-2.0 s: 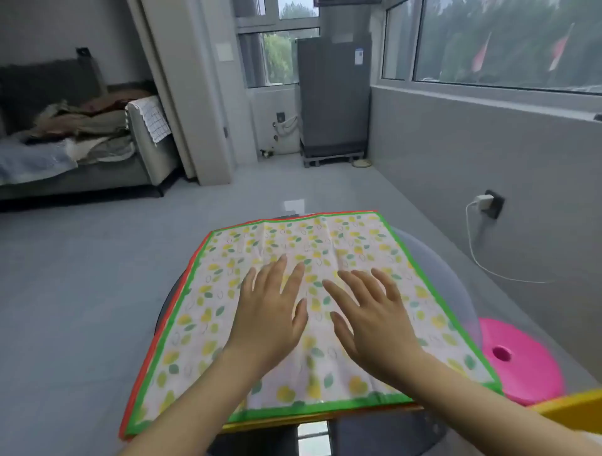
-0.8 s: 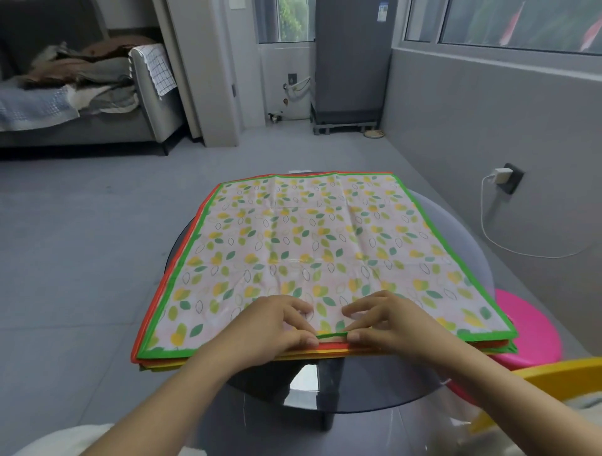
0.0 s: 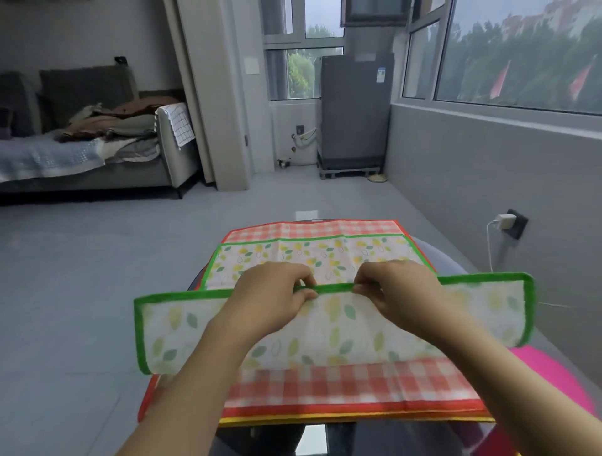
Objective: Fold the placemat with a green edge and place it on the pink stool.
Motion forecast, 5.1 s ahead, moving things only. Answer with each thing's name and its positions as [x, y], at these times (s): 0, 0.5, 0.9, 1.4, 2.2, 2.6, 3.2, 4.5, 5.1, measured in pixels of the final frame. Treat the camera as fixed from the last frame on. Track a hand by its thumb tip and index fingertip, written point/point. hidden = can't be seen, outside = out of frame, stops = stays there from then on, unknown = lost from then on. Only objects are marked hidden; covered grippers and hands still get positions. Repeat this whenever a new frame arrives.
green-edged lemon-print placemat: [331, 320] [327, 306] [326, 293] [321, 293] [321, 293] [321, 293] [318, 309] [331, 353] [328, 346]
left hand: [316, 286]/[315, 283] [309, 272]/[311, 265] [334, 306]/[329, 282] [334, 306]/[329, 281] [266, 303]/[260, 280] [280, 271]/[280, 260] [296, 239]/[293, 239] [293, 378]/[287, 383] [312, 322]/[313, 305]
right hand: [352, 276]/[352, 278] [347, 275]/[342, 275] [345, 288]/[341, 281] [398, 294]/[400, 274] [343, 297]/[340, 275] [339, 264]/[335, 257] [335, 238]/[337, 236] [372, 361]/[378, 357] [337, 329]/[335, 314]

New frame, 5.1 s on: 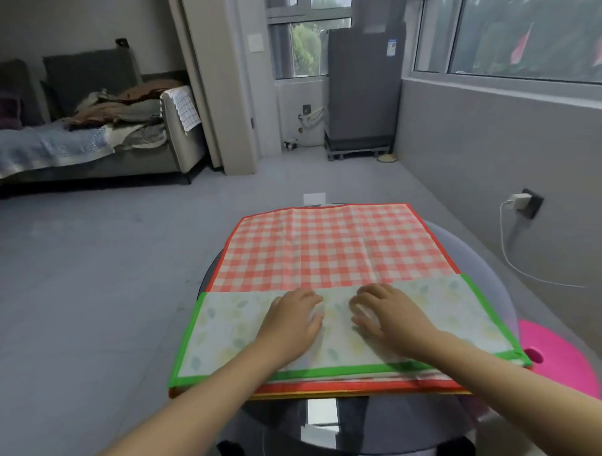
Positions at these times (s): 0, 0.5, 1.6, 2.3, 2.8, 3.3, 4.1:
green-edged lemon-print placemat: [340, 329] [343, 319] [343, 319] [334, 324] [360, 316] [399, 319] [382, 309]
left hand: [325, 306]/[325, 290] [318, 311]/[309, 277] [254, 307]/[252, 281] [217, 301]/[210, 301] [265, 232]/[259, 241] [369, 270]/[353, 274] [359, 304]/[346, 295]
right hand: [349, 313]/[347, 298] [376, 296]/[376, 270] [306, 310]/[304, 281] [271, 361]/[279, 300] [295, 316]/[301, 292] [364, 312]/[370, 288] [393, 295]/[379, 273]

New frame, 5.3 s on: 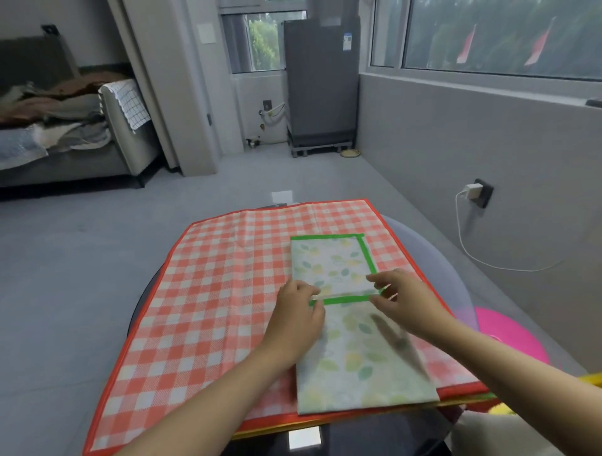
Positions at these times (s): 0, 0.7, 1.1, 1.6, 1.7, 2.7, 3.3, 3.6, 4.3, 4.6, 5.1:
green-edged lemon-print placemat: [346, 315] [346, 307] [344, 309] [355, 342] [356, 343] [347, 345] [373, 332] [452, 282] [561, 288] [525, 320] [492, 337]
left hand: [318, 297]/[321, 287] [302, 275]/[299, 280] [290, 263]/[300, 279] [306, 294]/[306, 301] [312, 299]/[312, 298] [308, 322]/[299, 294] [325, 294]/[318, 289] [406, 212]/[395, 235] [530, 278]/[532, 280] [506, 323]/[486, 309] [475, 349]/[459, 331]
right hand: [369, 295]/[366, 275] [374, 282]/[381, 282] [384, 271]/[381, 281] [377, 291]/[378, 291] [373, 300]/[374, 292] [379, 315]/[391, 287] [416, 294]/[421, 302] [524, 224]/[512, 242] outside [583, 351]/[576, 330] [528, 368]/[530, 347]

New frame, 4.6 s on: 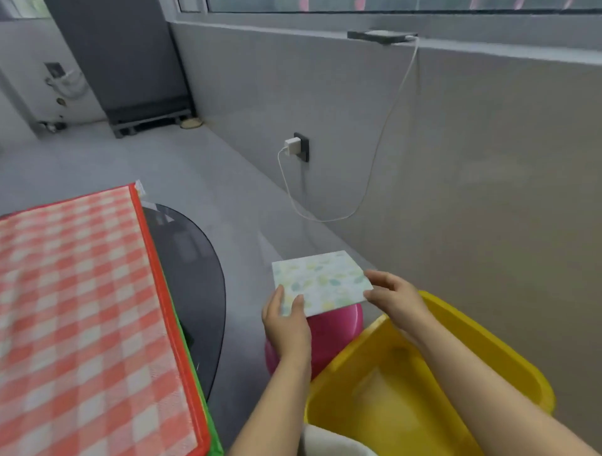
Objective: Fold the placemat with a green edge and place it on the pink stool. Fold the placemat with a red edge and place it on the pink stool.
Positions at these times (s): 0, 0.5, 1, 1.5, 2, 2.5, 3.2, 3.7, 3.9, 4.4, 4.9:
green-edged lemon-print placemat: [320, 282] [309, 303] [310, 306] stops
red-edged red gingham placemat: [61, 315] [61, 315] [61, 315] [61, 315] [61, 315] [61, 315] [61, 315] [55, 326] [49, 326] [71, 335] [89, 327]
left hand: [299, 295]/[283, 283] [292, 325]/[278, 308] [294, 329]/[277, 310] [293, 326]/[277, 310] [293, 283]/[299, 264] outside outside outside outside outside outside
right hand: [367, 297]/[362, 276] [339, 324]/[342, 298] [336, 324]/[345, 302] [338, 321]/[346, 301] [326, 282]/[323, 268] outside outside outside outside outside outside/[17, 317]

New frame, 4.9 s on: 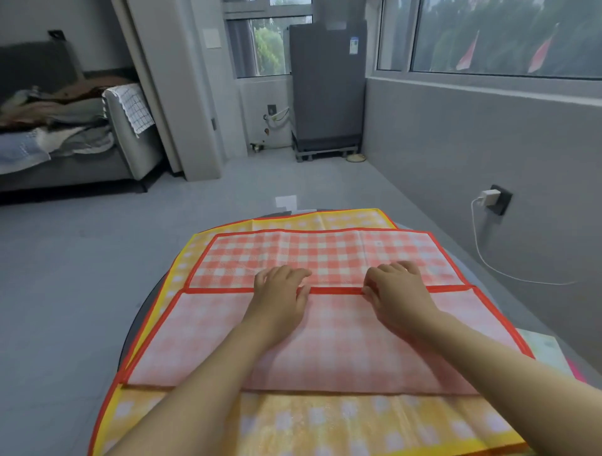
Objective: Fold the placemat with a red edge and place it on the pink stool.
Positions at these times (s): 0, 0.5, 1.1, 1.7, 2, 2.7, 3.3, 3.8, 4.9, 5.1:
red-edged red gingham placemat: [334, 303] [323, 299] [320, 312] [320, 312] [320, 312] [320, 312] [324, 313] [321, 307] [337, 369] [334, 373]
left hand: [306, 279]/[312, 267] [330, 332]/[325, 293] [343, 351]/[331, 309] [344, 355]/[330, 311] [338, 349]/[330, 310] [237, 338]/[232, 304] [286, 234]/[287, 232] [280, 224]/[279, 228] [291, 423]/[289, 427] [294, 438]/[291, 441]
right hand: [363, 279]/[365, 282] [367, 283]/[358, 276] [371, 369]/[347, 318] [423, 337]/[429, 297] [338, 326]/[330, 292] [332, 334]/[323, 301] [340, 233]/[338, 226] [340, 213]/[344, 217] [396, 394]/[406, 395] [394, 414]/[402, 408]

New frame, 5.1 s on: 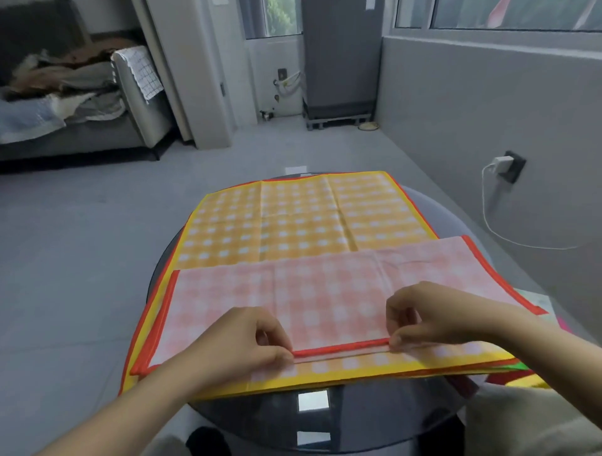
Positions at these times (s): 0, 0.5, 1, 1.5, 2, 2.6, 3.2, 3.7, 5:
red-edged red gingham placemat: [331, 301] [332, 298] [332, 298] [332, 298] [332, 298] [332, 298] [332, 298] [327, 294] [393, 298]
left hand: [296, 351]/[293, 353] [316, 295]/[310, 296] [324, 283]/[315, 251] [334, 280]/[328, 249] [334, 280]/[327, 249] [284, 279]/[285, 250] [228, 287]/[225, 257] [216, 280]/[195, 262] [329, 204]/[319, 214]
right hand: [383, 338]/[390, 334] [349, 320]/[348, 305] [337, 270]/[338, 242] [371, 263]/[375, 238] [394, 261]/[403, 234] [322, 280]/[320, 247] [303, 282]/[295, 256] [256, 321]/[260, 266] [351, 237]/[336, 260]

